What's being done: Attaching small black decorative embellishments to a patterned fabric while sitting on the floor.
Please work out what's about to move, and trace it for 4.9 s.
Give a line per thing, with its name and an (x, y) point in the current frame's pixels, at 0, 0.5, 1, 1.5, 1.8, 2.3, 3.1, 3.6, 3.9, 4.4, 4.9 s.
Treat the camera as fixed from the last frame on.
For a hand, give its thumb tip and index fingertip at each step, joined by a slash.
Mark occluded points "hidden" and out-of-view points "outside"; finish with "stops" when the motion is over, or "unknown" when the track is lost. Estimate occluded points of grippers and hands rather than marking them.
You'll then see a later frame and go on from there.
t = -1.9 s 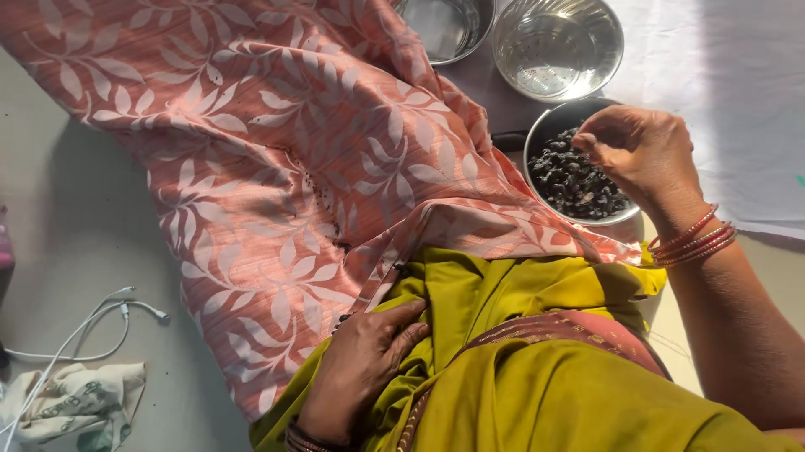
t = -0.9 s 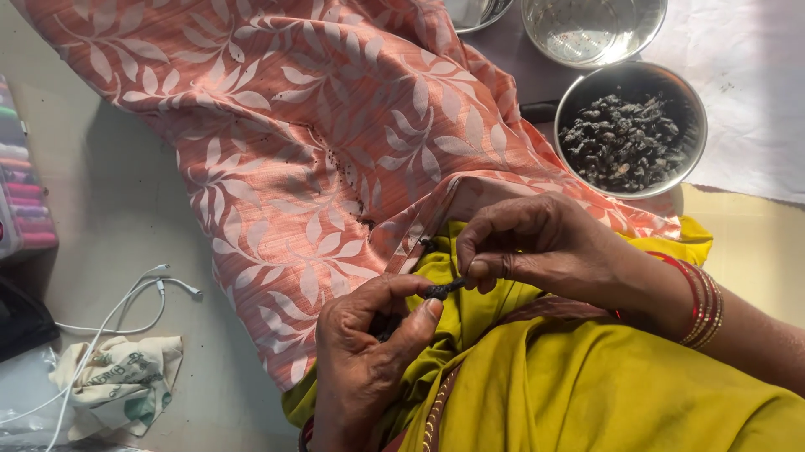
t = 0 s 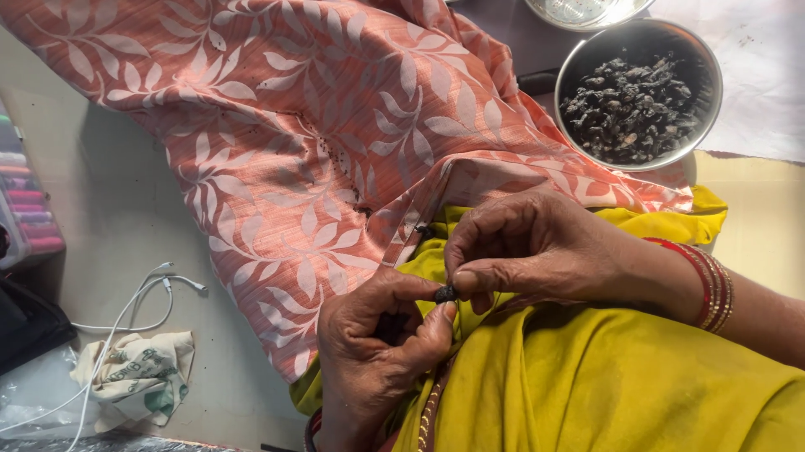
bunch of small black embellishments: hidden hidden hidden hidden hidden (378, 276) (408, 262) (390, 266) (399, 261) (433, 261) (436, 260)
left hand: (446, 314)/(440, 295) (443, 313)/(434, 302) (449, 315)/(436, 302) (426, 290)/(412, 258) (447, 308)/(440, 286) (414, 289)/(391, 250) (423, 267)/(395, 234) (416, 249)/(397, 236) (417, 253)/(406, 236) (416, 267)/(418, 248) (416, 268)/(423, 247)
right hand: (469, 280)/(455, 282) (468, 298)/(452, 280) (473, 285)/(453, 269) (549, 144)/(538, 143) (570, 110)/(571, 85) (469, 199)/(462, 184) (444, 280)/(411, 254) (442, 259)/(415, 235) (440, 270)/(430, 267) (451, 262)/(421, 262) (444, 235)/(428, 251)

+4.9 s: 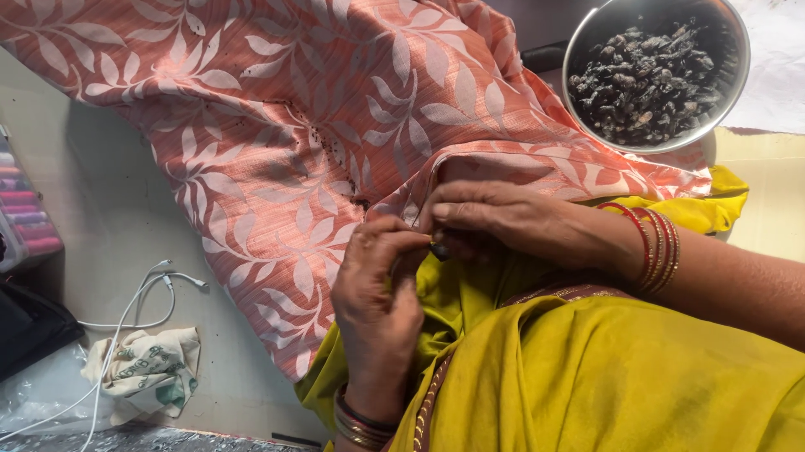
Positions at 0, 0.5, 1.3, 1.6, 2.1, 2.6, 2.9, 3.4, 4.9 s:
bunch of small black embellishments: (436, 250) (419, 253) (394, 259) (396, 254) (401, 254) (406, 254) (416, 256) (405, 253) (413, 263)
left hand: (416, 259)/(422, 237) (416, 263)/(420, 217) (420, 249)/(410, 241) (426, 252)/(410, 235) (417, 261)/(417, 244) (430, 256)/(398, 227) (444, 260)/(389, 212) (419, 257)/(413, 214) (437, 260)/(416, 230)
right hand: (445, 223)/(429, 240) (441, 259)/(413, 251) (436, 252)/(428, 235) (434, 247)/(422, 227) (439, 259)/(420, 240) (627, 52)/(610, 38) (462, 213)/(445, 207) (445, 252)/(437, 247) (483, 229)/(465, 215)

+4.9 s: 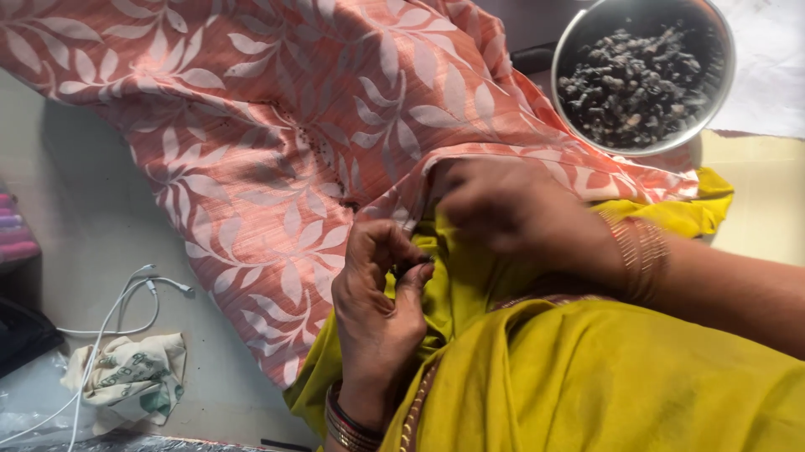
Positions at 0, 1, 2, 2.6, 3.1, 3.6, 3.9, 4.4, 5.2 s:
bunch of small black embellishments: (400, 269) (426, 229) (424, 255) (410, 250) (408, 263) (364, 265) (382, 263) (385, 264) (397, 259)
left hand: (424, 265)/(402, 235) (431, 246)/(399, 219) (449, 257)/(423, 238) (427, 251)/(412, 234) (420, 260)/(411, 254) (393, 246)/(381, 245) (408, 247)/(394, 249) (412, 249)/(391, 243) (422, 256)/(403, 234)
right hand: (470, 232)/(451, 219) (443, 232)/(429, 216) (487, 214)/(456, 197) (447, 223)/(433, 215) (463, 191)/(452, 184) (463, 260)/(453, 262) (462, 262)/(430, 263) (447, 241)/(413, 236) (438, 268)/(444, 271)

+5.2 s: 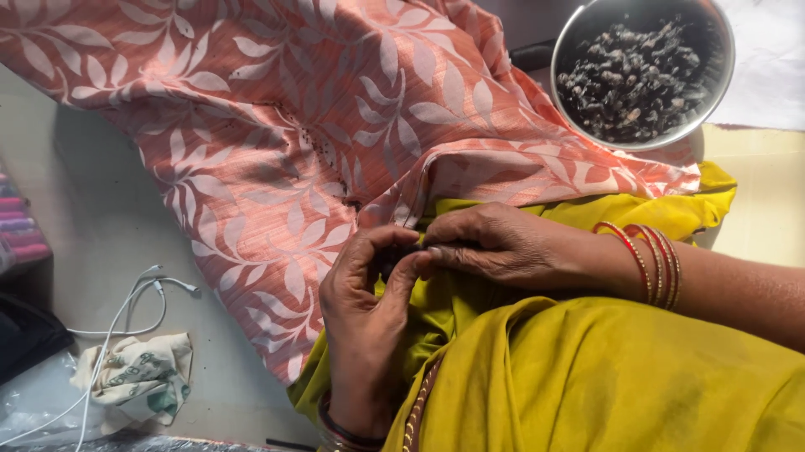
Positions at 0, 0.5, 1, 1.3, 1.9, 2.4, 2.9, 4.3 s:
bunch of small black embellishments: (392, 257) (394, 256) (386, 274) (401, 272) (390, 279) (390, 276) (383, 278) (426, 268)
left hand: (418, 254)/(398, 232) (411, 263)/(392, 253) (417, 265)/(401, 254) (413, 273)/(404, 256) (415, 264)/(390, 247) (414, 268)/(405, 256) (408, 272)/(403, 263) (411, 263)/(400, 250)
right hand: (432, 267)/(439, 270) (469, 269)/(478, 280) (437, 271)/(432, 258) (454, 257)/(437, 261) (432, 257)/(423, 246) (434, 269)/(419, 269) (442, 272)/(427, 272) (626, 61)/(597, 43)

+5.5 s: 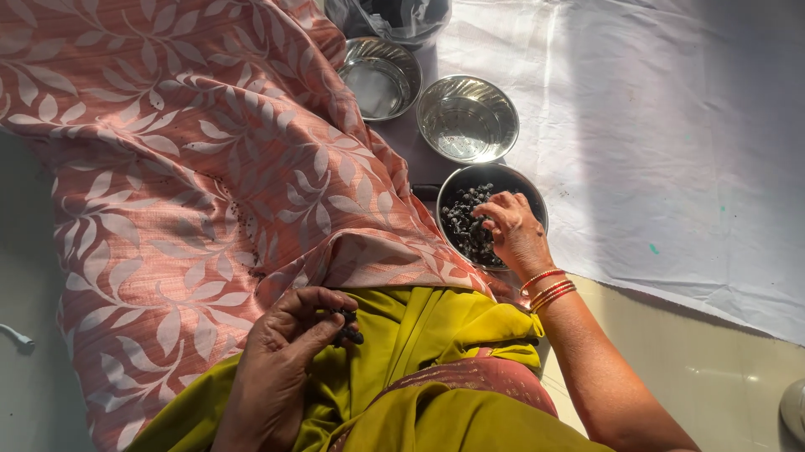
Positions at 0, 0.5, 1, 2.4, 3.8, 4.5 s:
bunch of small black embellishments: (347, 326) (340, 302) (399, 289) (398, 297) hidden (401, 279)
left hand: (338, 320)/(340, 306) (346, 277)/(356, 272) (408, 259)/(411, 253) (396, 273)/(399, 266) (409, 273)/(414, 264) (394, 286)/(406, 257)
right hand: (488, 224)/(479, 220) (498, 216)/(496, 211) (513, 215)/(512, 204) (491, 231)/(495, 225) (475, 247)/(459, 244) (442, 259)/(434, 248)

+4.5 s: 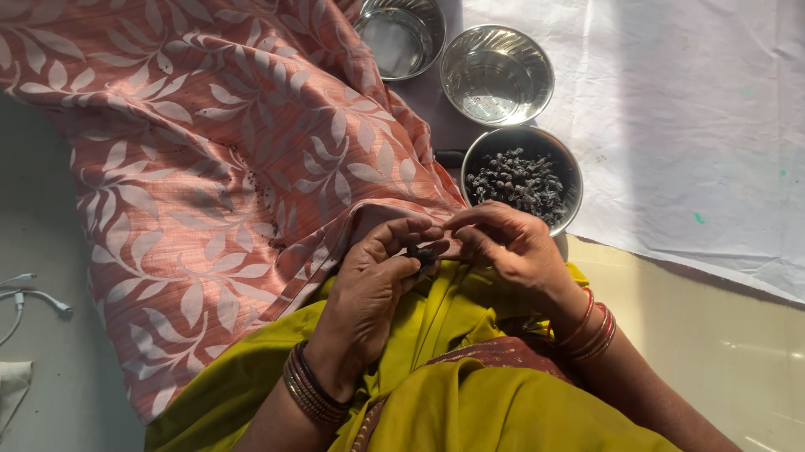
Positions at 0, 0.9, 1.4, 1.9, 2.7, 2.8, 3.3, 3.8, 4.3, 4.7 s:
bunch of small black embellishments: (424, 255) (429, 247) (418, 255) (412, 252) hidden hidden hidden (415, 243) (409, 247) (405, 250)
left hand: (417, 262)/(429, 231) (428, 250)/(429, 234) (433, 253)/(428, 241) (424, 243)/(417, 238) (433, 255)/(427, 245) (437, 255)/(431, 242) (446, 269)/(421, 229) (426, 250)/(421, 232) (412, 254)/(419, 242) (422, 253)/(422, 241)
right hand: (467, 232)/(458, 220) (444, 258)/(431, 241) (441, 250)/(432, 245) (435, 260)/(428, 252) (468, 260)/(442, 252) (489, 235)/(465, 231) (440, 270)/(421, 250) (439, 256)/(437, 250) (444, 267)/(424, 257) (479, 243)/(459, 251)

